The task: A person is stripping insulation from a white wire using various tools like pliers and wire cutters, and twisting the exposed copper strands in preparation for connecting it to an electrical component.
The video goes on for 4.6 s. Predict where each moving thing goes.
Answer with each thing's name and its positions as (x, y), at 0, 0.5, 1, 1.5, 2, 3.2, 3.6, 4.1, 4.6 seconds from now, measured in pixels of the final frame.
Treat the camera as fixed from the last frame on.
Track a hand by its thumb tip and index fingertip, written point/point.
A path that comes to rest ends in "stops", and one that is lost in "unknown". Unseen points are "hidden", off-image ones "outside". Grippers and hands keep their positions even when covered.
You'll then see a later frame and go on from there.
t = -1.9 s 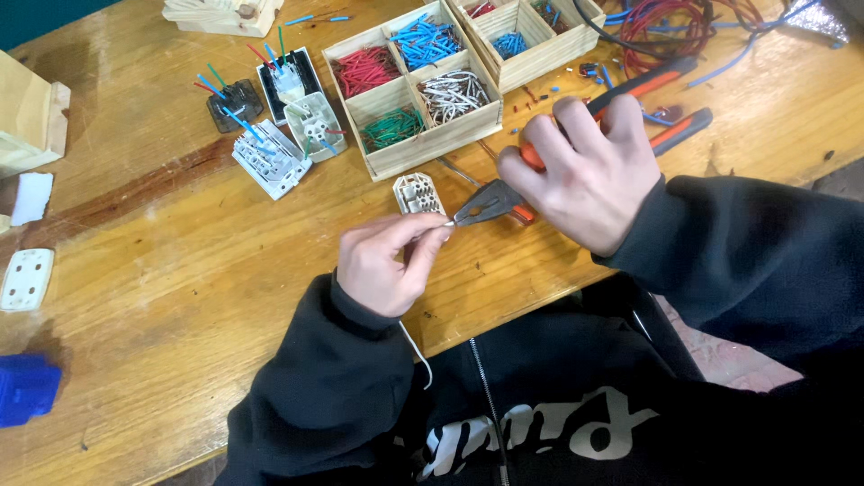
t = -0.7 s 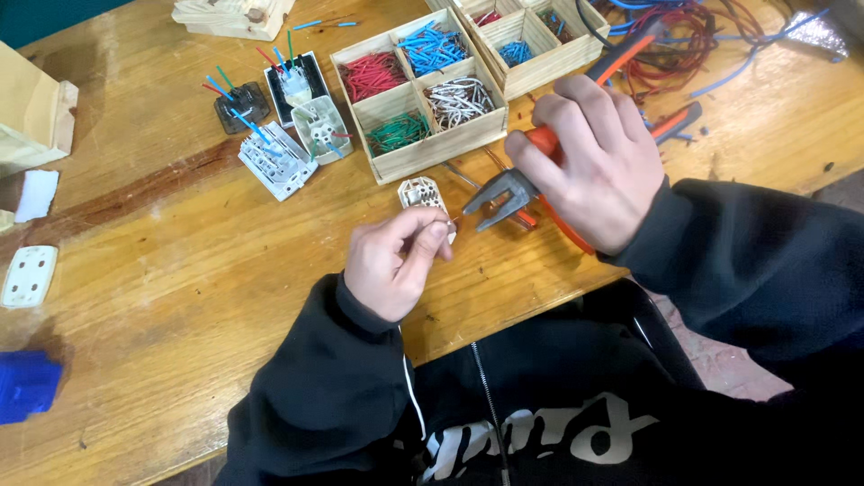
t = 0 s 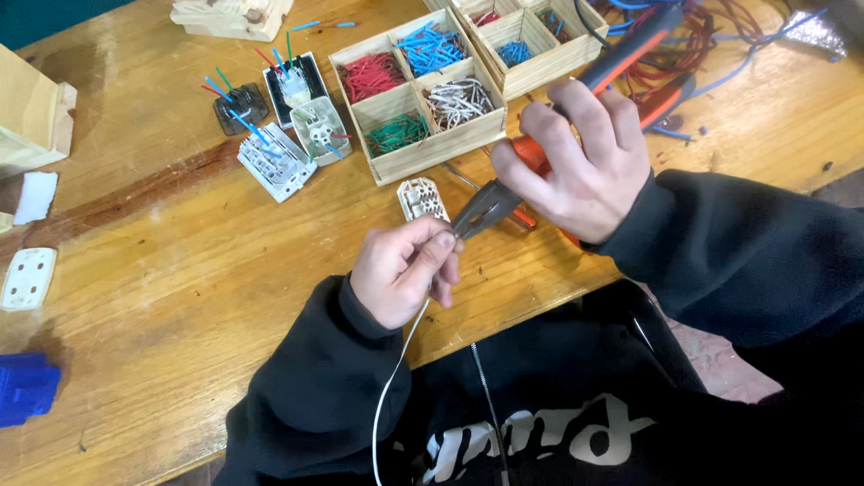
orange and grey combination pliers: (543, 162) (547, 180) (553, 214) (537, 170) (533, 173) (547, 196) (528, 169) (531, 173) (534, 217)
long white wire: (402, 354) (405, 334) (398, 332) (394, 350) (395, 350) (409, 325) (405, 334) (410, 330) (417, 332)
left hand: (447, 234)/(458, 255) (444, 231)/(447, 229) (428, 228)/(436, 228) (436, 234)/(450, 237) (439, 233)/(451, 248) (431, 218)/(438, 219) (430, 223)/(441, 232) (431, 222)/(436, 222) (440, 227)/(455, 228)
right hand: (521, 129)/(502, 143) (539, 144)/(522, 161) (550, 230)/(537, 224) (521, 135)/(509, 146) (520, 139)/(509, 158) (544, 213)/(517, 203) (510, 138)/(498, 139) (518, 134)/(502, 141) (524, 252)/(538, 230)

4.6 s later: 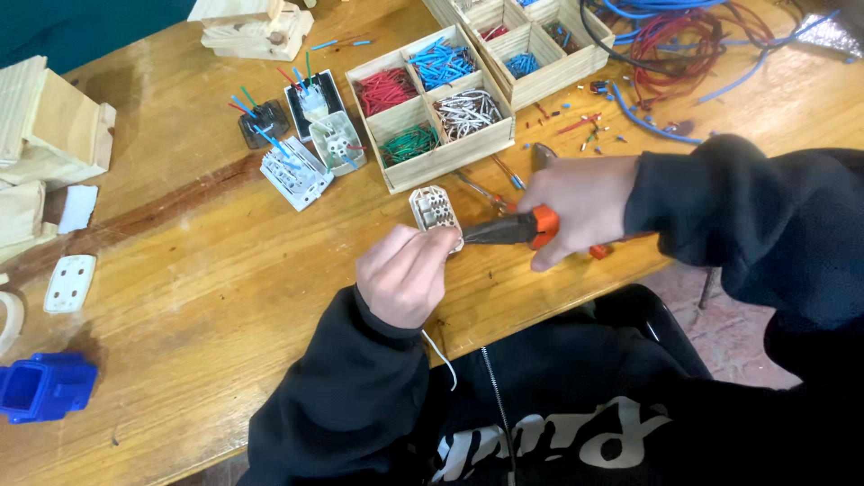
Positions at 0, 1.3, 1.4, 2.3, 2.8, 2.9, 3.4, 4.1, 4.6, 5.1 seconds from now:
orange and grey combination pliers: (543, 225) (542, 192) (537, 218) (537, 175) (532, 176) (533, 175) (535, 212) (544, 171) (541, 174) (542, 178)
long white wire: (427, 337) (421, 339) (421, 340) (412, 353) (408, 357) (409, 357) (421, 342) (416, 347) (416, 352) (416, 345)
left hand: (449, 236)/(463, 237) (443, 231)/(446, 226) (448, 235)/(455, 230) (447, 245)/(457, 257) (449, 248)/(458, 269) (449, 248)/(458, 271) (446, 232)/(448, 236) (439, 238)/(449, 244) (443, 238)/(452, 245) (439, 234)/(450, 236)
right hand: (533, 260)/(547, 238) (525, 164)/(526, 176) (527, 202)/(536, 199) (505, 147)/(499, 159) (514, 147)/(510, 166) (514, 153)/(509, 167) (515, 215)/(519, 195) (529, 145)/(519, 151) stops

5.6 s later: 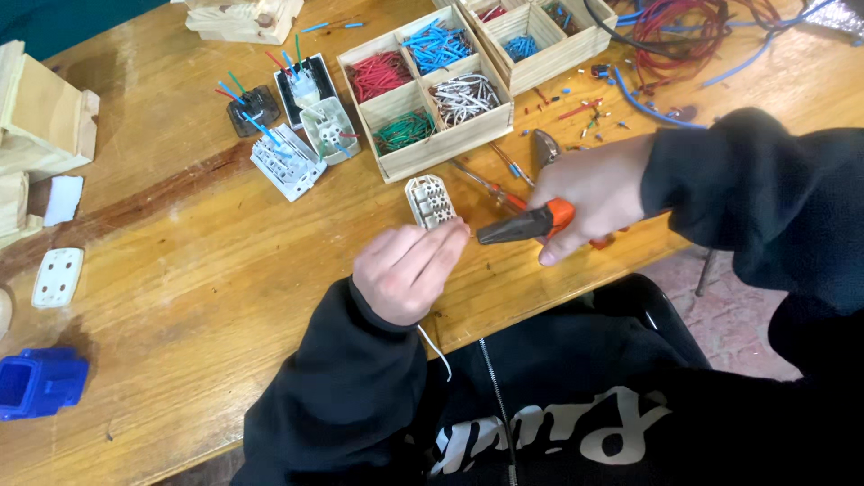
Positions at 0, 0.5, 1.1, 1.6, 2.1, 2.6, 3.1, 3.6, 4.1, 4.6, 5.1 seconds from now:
orange and grey combination pliers: (553, 216) (556, 164) (542, 166) (542, 203) (562, 158) (604, 144) (592, 135) (604, 135) stops
long white wire: (424, 333) (417, 342) (417, 344) (426, 332) (431, 326) (428, 329) (427, 332) (427, 333) (429, 333) (427, 325) (431, 297)
left hand: (461, 239)/(472, 229) (442, 229)/(450, 226) (449, 231)/(462, 236) (443, 216)/(452, 216) (445, 217)/(456, 214) (443, 217)/(446, 214) (452, 222)/(458, 221) (461, 228)/(469, 228) (465, 228)/(472, 233) (443, 213)/(457, 208) (407, 202)/(422, 198)
right hand: (549, 267)/(565, 248) (537, 156)/(528, 153) (527, 136)/(522, 147) (532, 198)/(526, 180) (531, 206)/(534, 178) (577, 177)/(590, 123) (575, 158)/(596, 122) (474, 213)/(471, 215) (479, 228)/(474, 230) (466, 217)/(467, 212) (418, 242)/(418, 233)

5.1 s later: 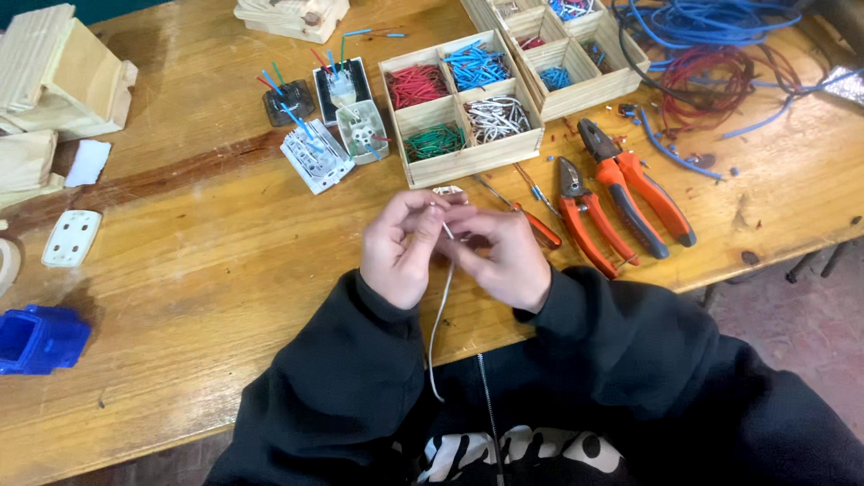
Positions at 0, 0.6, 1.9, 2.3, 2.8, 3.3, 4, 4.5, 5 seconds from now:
orange-handled curved cutters: (581, 205) (581, 205) (581, 205) (581, 205) (581, 205) (582, 200) (602, 163) (593, 188) (533, 243)
long white wire: (444, 300) (476, 303) (478, 310) (479, 310) (482, 311) (466, 304) (473, 303) (444, 292) (434, 309)
left hand: (436, 206)/(449, 204) (462, 214)/(453, 190) (462, 220)/(441, 205) (465, 220)/(450, 196) (466, 218)/(462, 192) (472, 224)/(468, 212) (468, 225)/(469, 212) (467, 229)/(465, 219) (469, 229)/(464, 218)
right hand: (437, 246)/(438, 238) (461, 242)/(453, 236) (463, 240)/(460, 247) (466, 235)/(466, 253) (467, 237)/(471, 252) (563, 221)/(600, 211) (571, 196)/(592, 155) (571, 232)/(575, 172) (534, 247)/(507, 214)

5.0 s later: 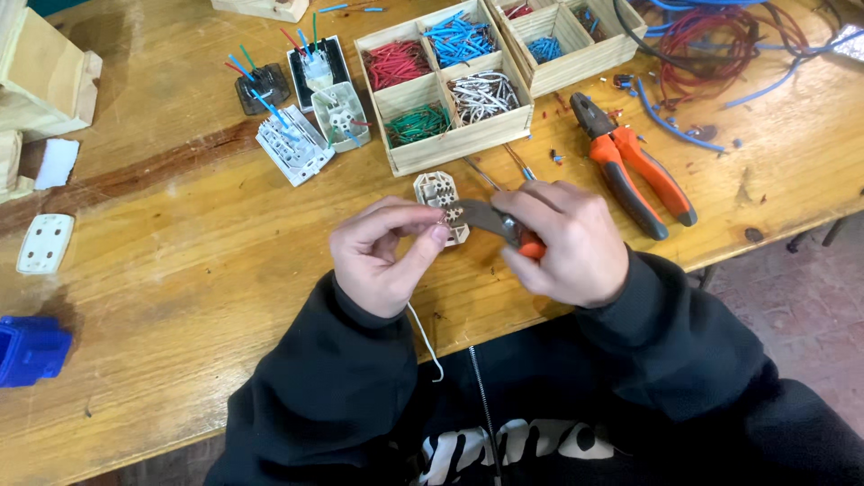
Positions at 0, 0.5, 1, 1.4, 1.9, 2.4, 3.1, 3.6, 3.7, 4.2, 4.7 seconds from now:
orange-handled curved cutters: (520, 236) (521, 234) (521, 235) (520, 236) (518, 234) (521, 230) (581, 165) (559, 155) (575, 151) (562, 180) (570, 183)
long white wire: (414, 315) (414, 317) (414, 318) (413, 319) (410, 320) (411, 324) (421, 327) stops
left hand: (448, 227)/(442, 216) (447, 226)/(445, 216) (447, 225)/(445, 219) (446, 225)/(444, 218) (445, 221)/(441, 214) (442, 218)/(439, 211) (464, 226)/(471, 224) (472, 232)/(478, 229) (469, 228)/(475, 225) (472, 236)/(472, 225) (478, 242)/(476, 230)
right hand: (521, 240)/(491, 207) (511, 225)/(499, 212) (508, 227)/(500, 216) (512, 226)/(500, 215) (510, 233)/(501, 215) (509, 232)/(503, 215) (570, 150)/(558, 154) (573, 146)/(535, 148) (574, 165)/(548, 139) (541, 190)/(572, 169) (485, 221)/(484, 221)

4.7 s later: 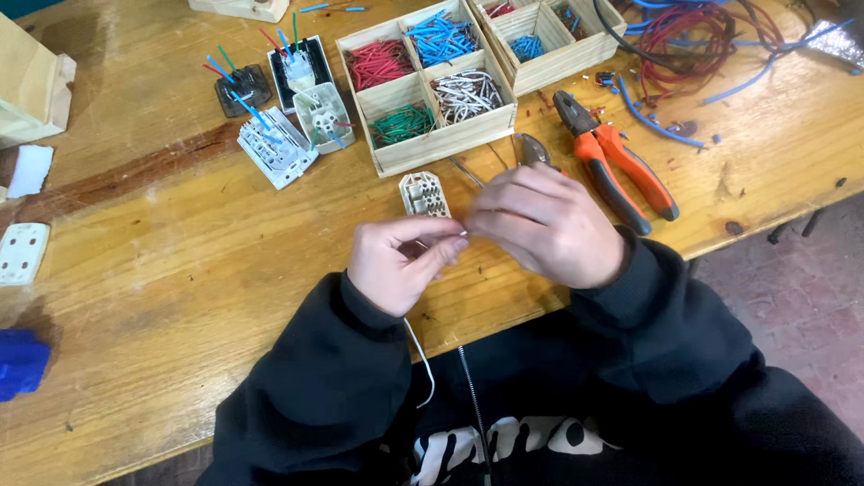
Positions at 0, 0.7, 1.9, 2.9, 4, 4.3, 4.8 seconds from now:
long white wire: (410, 329) (416, 322) (702, 101) (705, 102) (715, 114) stops
left hand: (464, 242)/(462, 230) (436, 223)/(443, 219) (457, 238)/(448, 230) (573, 246)/(551, 201) (524, 257)/(527, 208) (523, 252)/(526, 211) (533, 203)/(533, 180)
right hand: (470, 223)/(469, 222) (462, 221)/(462, 209) (660, 138)/(681, 111) (684, 103)/(683, 93) (549, 179)/(547, 166) (543, 184)/(550, 187) (556, 201)/(558, 205)

